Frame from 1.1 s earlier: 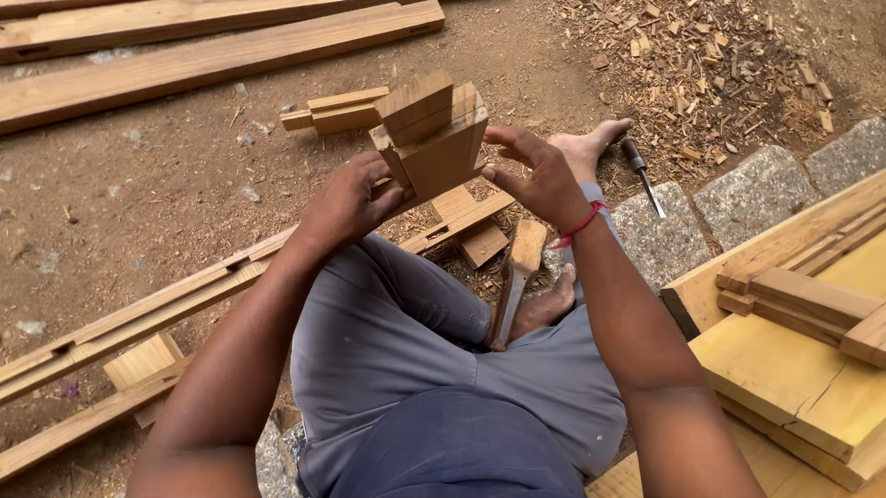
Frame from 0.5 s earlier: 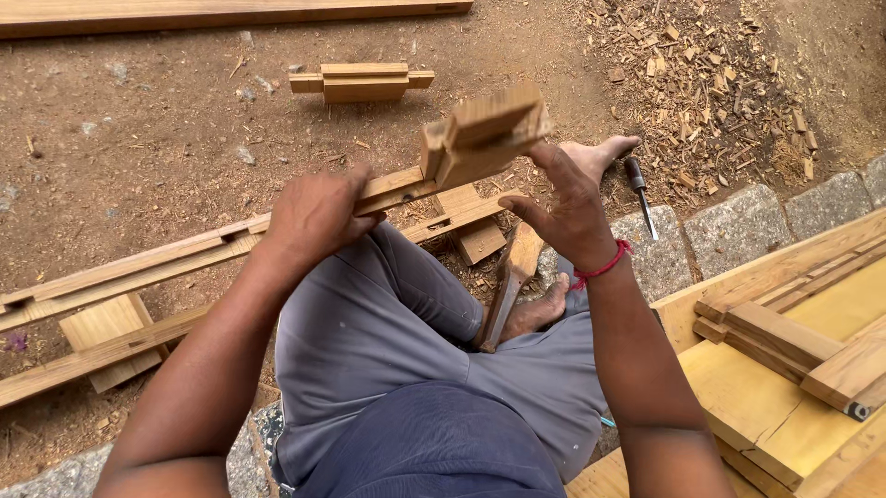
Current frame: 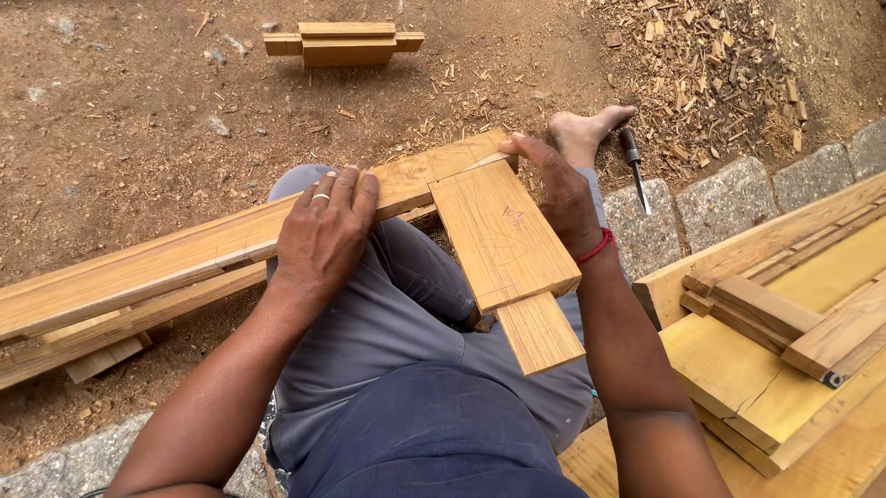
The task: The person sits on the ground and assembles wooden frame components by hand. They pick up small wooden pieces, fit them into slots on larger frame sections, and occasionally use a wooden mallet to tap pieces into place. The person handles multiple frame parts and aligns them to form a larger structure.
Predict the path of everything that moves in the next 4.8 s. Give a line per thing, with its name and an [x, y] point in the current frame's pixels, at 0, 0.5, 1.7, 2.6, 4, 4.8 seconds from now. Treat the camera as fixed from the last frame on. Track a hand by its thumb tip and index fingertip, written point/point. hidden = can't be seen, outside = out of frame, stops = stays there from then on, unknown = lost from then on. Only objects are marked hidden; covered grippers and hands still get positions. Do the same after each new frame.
long wooden rail with a tenoned block joined at one end: [260, 234] [258, 235] [252, 230] [232, 258] [236, 142] [371, 197]
left hand: [358, 202]/[363, 174] [359, 204]/[364, 173] [364, 211]/[361, 170] [364, 210]/[362, 236] [144, 212]/[84, 198] [245, 270]/[233, 217]
right hand: [498, 192]/[517, 143] [494, 199]/[521, 146] [499, 176]/[511, 138] [490, 154]/[455, 168] [447, 41]/[456, 59] [484, 151]/[489, 140]

